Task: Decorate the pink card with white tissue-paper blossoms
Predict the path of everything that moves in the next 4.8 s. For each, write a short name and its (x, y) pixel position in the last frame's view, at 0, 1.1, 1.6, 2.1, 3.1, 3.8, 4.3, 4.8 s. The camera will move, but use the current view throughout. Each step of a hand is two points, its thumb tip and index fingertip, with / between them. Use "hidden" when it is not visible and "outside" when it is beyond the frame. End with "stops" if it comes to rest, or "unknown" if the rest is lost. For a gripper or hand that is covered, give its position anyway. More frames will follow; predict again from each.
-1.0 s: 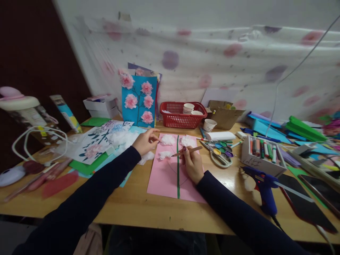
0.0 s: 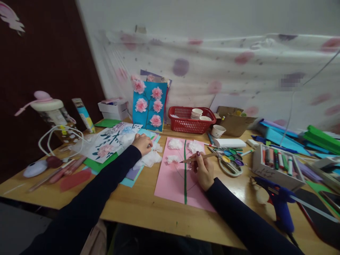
white tissue-paper piece: hidden (163, 143) (177, 159) (177, 157) (178, 167) (179, 171) (176, 161) (173, 159)
left hand: (150, 148)/(152, 148) (163, 143)/(161, 140) (179, 161)/(177, 156) (175, 156)/(176, 152) (181, 167)/(179, 158) (183, 170)/(182, 164) (178, 162)/(174, 158) (171, 158)/(175, 156)
right hand: (198, 153)/(191, 159) (202, 152)/(194, 156) (197, 156)/(190, 157) (196, 158)/(189, 159) (200, 155)/(192, 164) (199, 155)/(191, 164) (204, 154)/(195, 160) (189, 156)/(185, 160)

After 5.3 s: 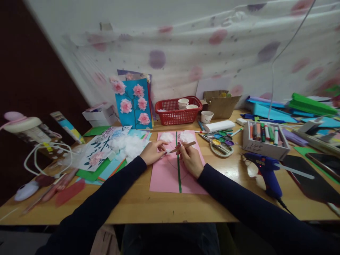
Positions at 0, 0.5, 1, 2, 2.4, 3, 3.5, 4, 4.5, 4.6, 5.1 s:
white tissue-paper piece: hidden hidden hidden hidden hidden (157, 146) (164, 155) stops
left hand: (165, 152)/(169, 145) (165, 152)/(168, 144) (164, 151)/(168, 143) (136, 136)/(137, 134) (149, 146)/(151, 134) (158, 146)/(155, 133) (166, 156)/(166, 157) (168, 159)/(167, 159) (166, 158)/(164, 151) (165, 157)/(165, 151) (167, 160)/(166, 150)

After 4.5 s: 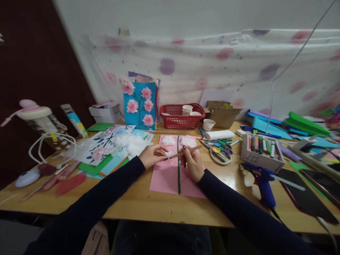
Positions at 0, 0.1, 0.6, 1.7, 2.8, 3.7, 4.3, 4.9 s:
brown pointed craft tool: (185, 152) (185, 152) (185, 152) (184, 152) (180, 152) (179, 151) (184, 150) (186, 150)
white tissue-paper piece: (168, 155) (168, 155) (167, 157) (163, 150) (168, 154) (165, 154) hidden hidden
left hand: (168, 159)/(167, 153) (167, 159)/(167, 152) (169, 161)/(168, 152) (162, 152)/(159, 142) (166, 155)/(168, 142) (158, 151)/(164, 141) (145, 137)/(146, 136) (151, 141)/(150, 133)
right hand: (185, 147)/(179, 154) (186, 146)/(180, 153) (186, 146)/(180, 152) (182, 148)/(178, 154) (177, 150)/(174, 155) (175, 149)/(174, 157) (183, 146)/(178, 151) (185, 145)/(180, 151)

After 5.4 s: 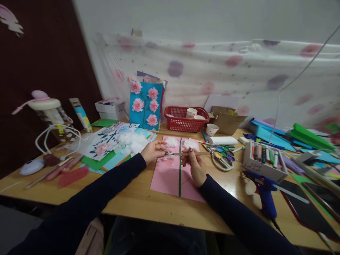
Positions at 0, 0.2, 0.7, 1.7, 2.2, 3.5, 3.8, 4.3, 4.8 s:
brown pointed craft tool: (189, 154) (188, 154) (188, 154) (188, 155) (188, 154) (185, 153) (184, 154) stops
left hand: (168, 155)/(166, 145) (169, 156)/(168, 146) (170, 153)/(168, 147) (169, 156)/(168, 147) (165, 152)/(163, 142) (165, 156)/(168, 142) (164, 155)/(173, 138) (166, 156)/(177, 139) (166, 156)/(179, 141)
right hand: (191, 149)/(184, 153) (190, 150)/(182, 154) (189, 151)/(182, 153) (189, 150)/(182, 154) (187, 150)/(182, 154) (183, 149)/(179, 154) (182, 151)/(177, 156) (180, 152)/(176, 157) (179, 153)/(176, 158)

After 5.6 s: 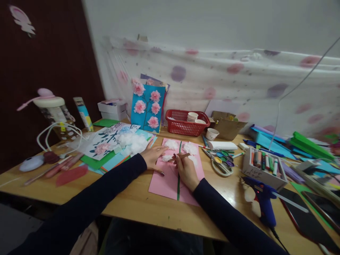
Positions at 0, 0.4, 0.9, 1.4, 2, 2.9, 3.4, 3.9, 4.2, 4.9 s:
brown pointed craft tool: (179, 158) (188, 155) (189, 155) (187, 156) (187, 156) (186, 158) (185, 159) (186, 157) (191, 156) (186, 158)
white tissue-paper piece: hidden hidden hidden hidden (145, 155) (167, 158) (167, 160) stops
left hand: (164, 174)/(170, 149) (154, 144)/(157, 140) (149, 146)/(147, 146) (146, 157)/(144, 154) (146, 157)/(145, 154) (167, 158)/(167, 148) (168, 160)/(166, 151) (168, 157)/(168, 153) (168, 160)/(168, 152) (170, 162)/(171, 155)
right hand: (177, 155)/(173, 160) (188, 152)/(182, 156) (189, 150)/(183, 155) (187, 151)/(181, 156) (187, 152)/(181, 156) (186, 154)/(179, 158) (187, 154)/(180, 158) (188, 153)/(181, 157) (193, 151)/(186, 156) (188, 154)/(181, 159)

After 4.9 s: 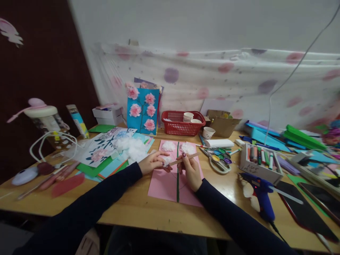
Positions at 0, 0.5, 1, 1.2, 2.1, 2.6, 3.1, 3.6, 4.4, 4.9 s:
white tissue-paper piece: (167, 161) (161, 155) (166, 159) (166, 161) (167, 160) (167, 160) (167, 160) (166, 160) (164, 160) hidden
left hand: (167, 164)/(169, 156) (162, 154)/(158, 152) (166, 160)/(164, 158) (165, 163)/(164, 161) (164, 162)/(164, 161) (163, 161)/(165, 161) (163, 161)/(165, 160) (163, 162)/(165, 161) (159, 156)/(162, 154) (140, 153)/(138, 151)
right hand: (184, 154)/(178, 160) (187, 151)/(181, 157) (177, 155)/(174, 160) (177, 155)/(174, 160) (176, 155)/(173, 162) (176, 156)/(173, 162) (176, 156)/(172, 161) (174, 157)/(171, 163) (181, 153)/(176, 158) (182, 153)/(176, 158)

